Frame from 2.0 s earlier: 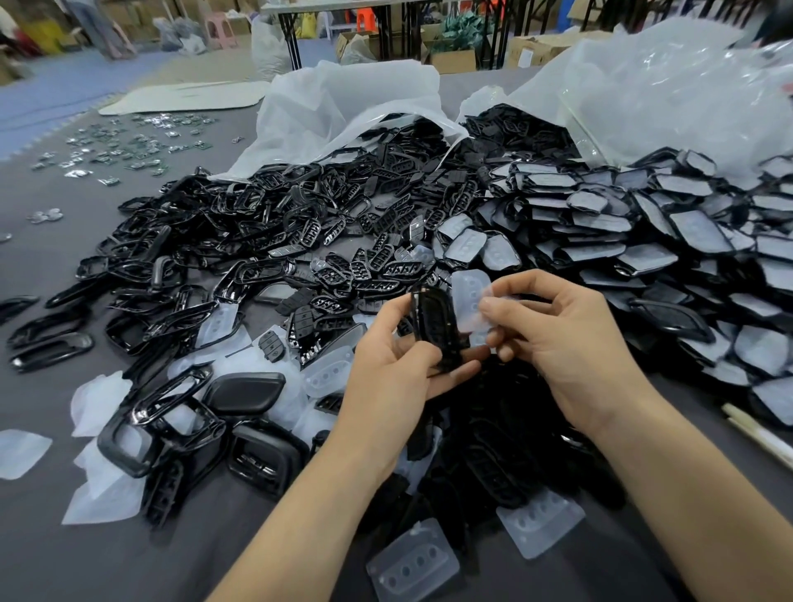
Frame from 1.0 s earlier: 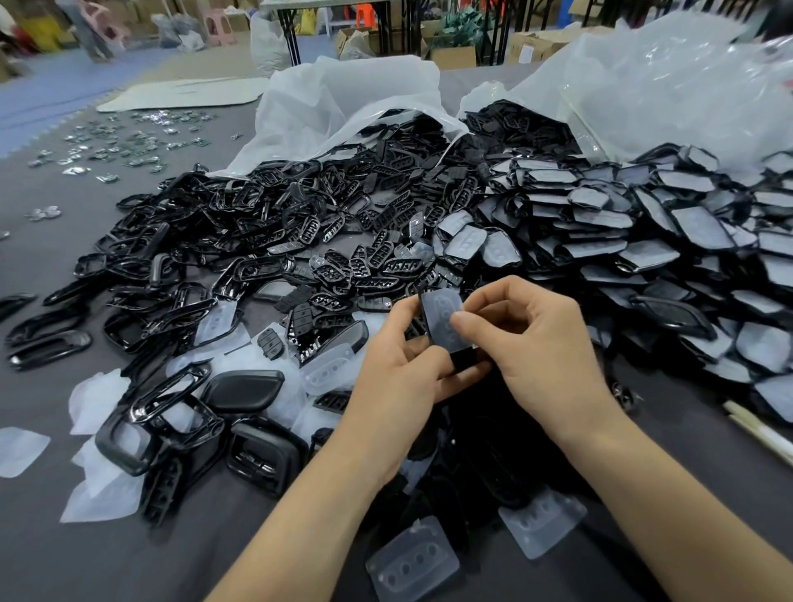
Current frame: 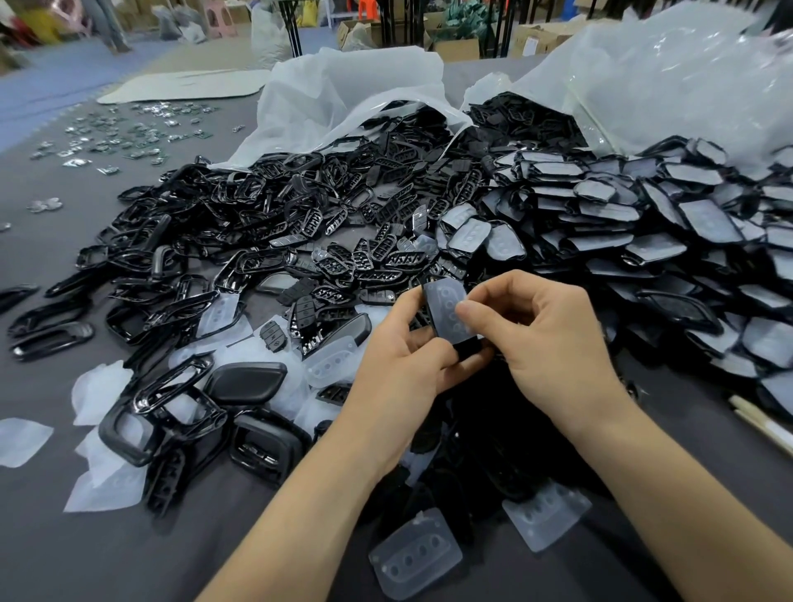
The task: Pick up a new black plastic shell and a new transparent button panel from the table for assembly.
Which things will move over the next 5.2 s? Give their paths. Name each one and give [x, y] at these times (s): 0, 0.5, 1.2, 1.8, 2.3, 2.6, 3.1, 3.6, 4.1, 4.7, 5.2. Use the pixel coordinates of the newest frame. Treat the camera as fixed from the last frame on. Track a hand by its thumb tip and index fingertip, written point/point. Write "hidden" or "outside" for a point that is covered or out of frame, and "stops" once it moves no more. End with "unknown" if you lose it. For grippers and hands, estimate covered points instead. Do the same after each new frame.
black key fob shell: [451, 320] [452, 317] [449, 316] [452, 320] [457, 322] [459, 324] [467, 325] [482, 332] [478, 327] [467, 298] [458, 306]
translucent button panel: [450, 309] [453, 307] [449, 308] [450, 311] [456, 314] [457, 315] [470, 321] [484, 329] [481, 327] [471, 308] [457, 313]
left hand: [452, 353]/[467, 292] [450, 352]/[473, 297] [450, 350]/[474, 299] [457, 328]/[475, 298] [457, 324]/[476, 306] [459, 327]/[484, 304] [462, 332]/[495, 298] [479, 338]/[512, 307] [485, 339]/[502, 294] [463, 308]/[455, 279] [439, 298]/[444, 292]
right hand: [454, 303]/[463, 312] [457, 302]/[464, 310] [453, 301]/[460, 308] [455, 302]/[463, 311] [453, 299]/[474, 319] [454, 302]/[474, 303] [460, 297]/[459, 304] [467, 301]/[476, 308] [461, 304]/[471, 314] [477, 279]/[490, 287] [468, 294]/[464, 290]

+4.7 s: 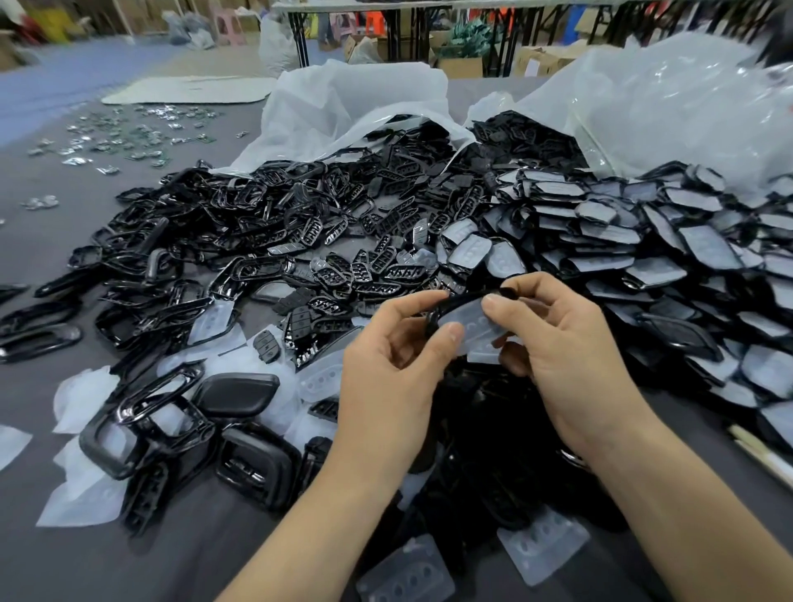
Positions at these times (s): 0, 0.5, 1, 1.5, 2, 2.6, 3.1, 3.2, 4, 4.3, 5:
black key fob shell: [468, 315] [459, 323] [453, 326] [455, 331] [442, 338] [439, 334] [431, 340] [429, 341] [450, 329] stops
translucent button panel: [472, 325] [457, 330] [456, 331] [456, 336] [442, 343] [439, 339] [431, 344] [428, 346] [453, 330] stops
left hand: [464, 325]/[457, 295] [439, 314]/[444, 308] [444, 315]/[447, 310] [436, 320]/[443, 326] [420, 334]/[433, 329] [419, 324]/[433, 328] [413, 333]/[424, 335] [408, 334]/[421, 335] [447, 325]/[455, 310] [431, 320]/[452, 314] [424, 314]/[445, 318]
right hand: [479, 296]/[492, 305] [468, 311]/[465, 306] [466, 311]/[463, 312] [467, 314]/[460, 317] [454, 320]/[448, 323] [449, 318]/[445, 320] [442, 325]/[437, 325] [440, 325]/[434, 327] [467, 311]/[457, 314] [463, 316]/[452, 319] [471, 307]/[446, 314]

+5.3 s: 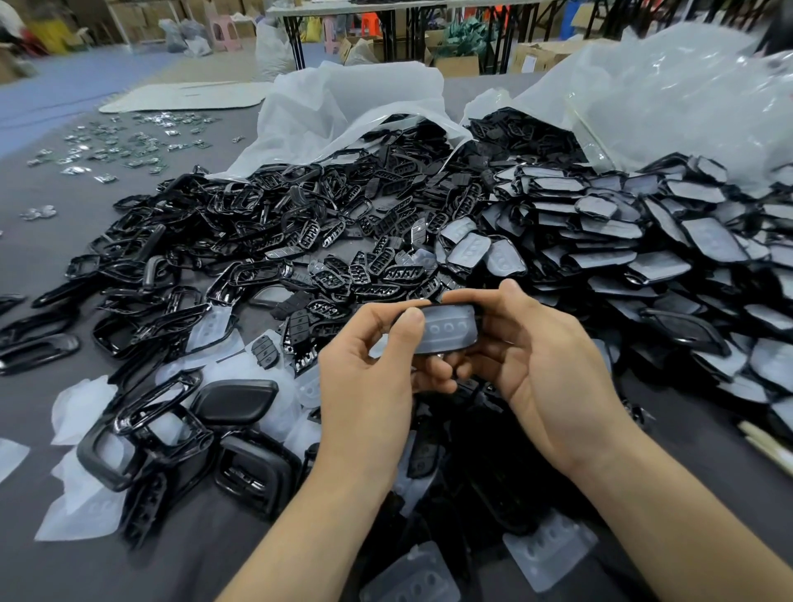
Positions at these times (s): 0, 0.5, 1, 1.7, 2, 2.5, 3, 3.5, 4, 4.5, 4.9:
black key fob shell: [441, 328] [451, 338] [456, 329] [458, 332] [491, 329] [466, 317] [465, 312] [467, 309] [455, 305] [458, 298] [459, 299]
translucent button panel: [444, 329] [453, 341] [455, 330] [458, 333] [491, 330] hidden hidden hidden hidden hidden hidden
left hand: [417, 308]/[439, 318] [435, 318]/[456, 320] [458, 331]/[465, 306] [440, 325]/[457, 299] [461, 344]/[479, 309] [449, 332]/[474, 310] [438, 320]/[438, 333] [441, 322]/[450, 316] [430, 318]/[410, 288] [422, 314]/[404, 282] [422, 307]/[417, 280]
right hand: [497, 280]/[441, 307] [449, 320]/[449, 329] [457, 315]/[458, 321] [465, 317]/[458, 307] [485, 313]/[488, 308] [516, 306]/[486, 306] [508, 297]/[499, 305] [511, 287]/[497, 294] [504, 293]/[486, 294] [510, 290]/[493, 289] [510, 293]/[496, 291]

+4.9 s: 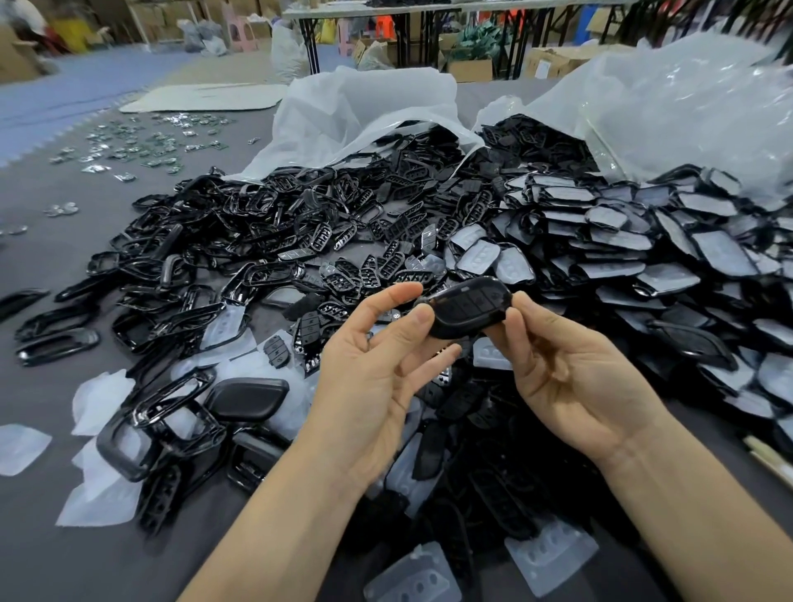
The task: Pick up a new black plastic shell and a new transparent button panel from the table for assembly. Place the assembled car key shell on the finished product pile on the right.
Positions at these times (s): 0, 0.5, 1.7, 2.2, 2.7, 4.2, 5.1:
black key fob shell: [467, 307] [470, 309] [524, 339] [492, 355] [492, 366] hidden hidden
translucent button panel: hidden hidden [527, 344] [492, 357] [492, 369] hidden hidden
left hand: [431, 314]/[426, 287] [431, 318]/[427, 292] [483, 355]/[530, 315] [479, 346]/[475, 289] [478, 359]/[481, 280] [382, 340]/[378, 318] [405, 318]/[404, 278]
right hand: [518, 302]/[504, 300] [543, 314]/[484, 303] [526, 321]/[517, 297] [494, 332]/[485, 312] [514, 341]/[499, 322] [434, 358]/[434, 344] [504, 317]/[511, 294]

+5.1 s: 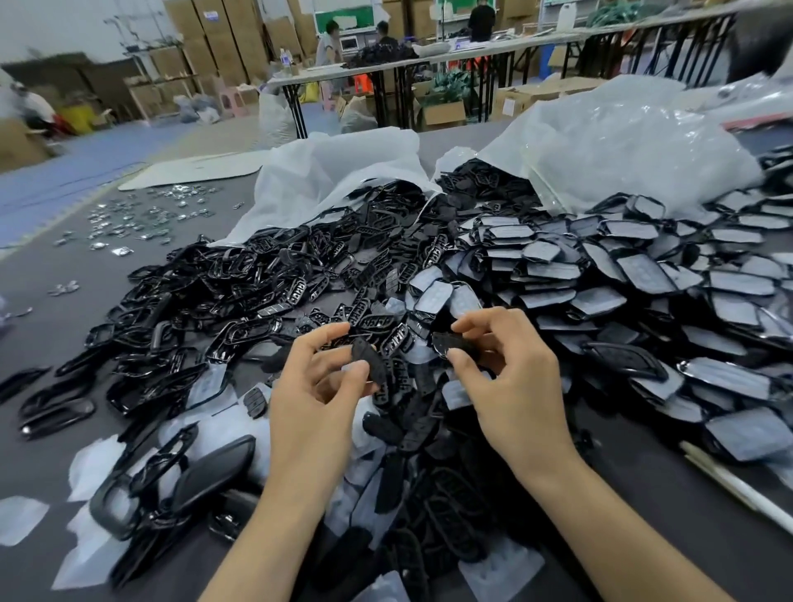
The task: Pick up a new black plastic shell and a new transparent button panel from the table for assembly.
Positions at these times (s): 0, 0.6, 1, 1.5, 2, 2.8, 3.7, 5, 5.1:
black button insert: [454, 345] [436, 344] [433, 351] [432, 351] [441, 343] [458, 337] [428, 386] [456, 368] [458, 366]
black key fob frame: hidden hidden hidden hidden [243, 277] [391, 340] [413, 395] [455, 370] [456, 369]
left hand: [361, 362]/[353, 328] [352, 371]/[358, 354] [371, 378]/[369, 350] [273, 346]/[289, 297] [240, 287]/[246, 304] [397, 351]/[419, 336] [418, 372]/[427, 332] [454, 391]/[450, 347] [455, 391]/[454, 347]
right hand: [451, 352]/[450, 332] [435, 347]/[441, 350] [432, 352]/[436, 354] [432, 352]/[436, 356] [442, 346]/[446, 347] [458, 334]/[452, 318] [427, 374]/[430, 402] [467, 385]/[456, 361] [470, 385]/[457, 360]

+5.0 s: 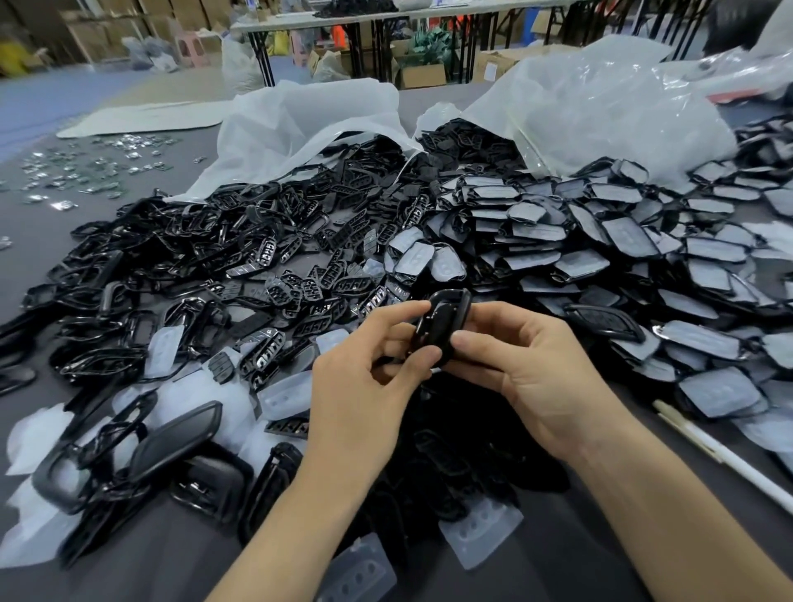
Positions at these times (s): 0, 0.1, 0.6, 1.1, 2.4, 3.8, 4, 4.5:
black button insert: [441, 326] [443, 325] [448, 326] [456, 319] [451, 345] [449, 334] [451, 323] [455, 324]
black key fob frame: [440, 329] [442, 327] [447, 329] [454, 323] [450, 349] [447, 337] [450, 326] [455, 323]
left hand: [438, 350]/[436, 304] [439, 351]/[439, 304] [446, 351]/[444, 301] [438, 345]/[443, 312] [439, 345]/[452, 346] [437, 332]/[454, 344] [458, 357]/[459, 343] [430, 344]/[436, 337]
right hand: [453, 344]/[441, 320] [456, 343]/[442, 318] [463, 333]/[451, 316] [469, 323]/[454, 307] [449, 338]/[457, 346] [472, 317]/[459, 325] [472, 315]/[460, 319] [470, 314]/[447, 292]

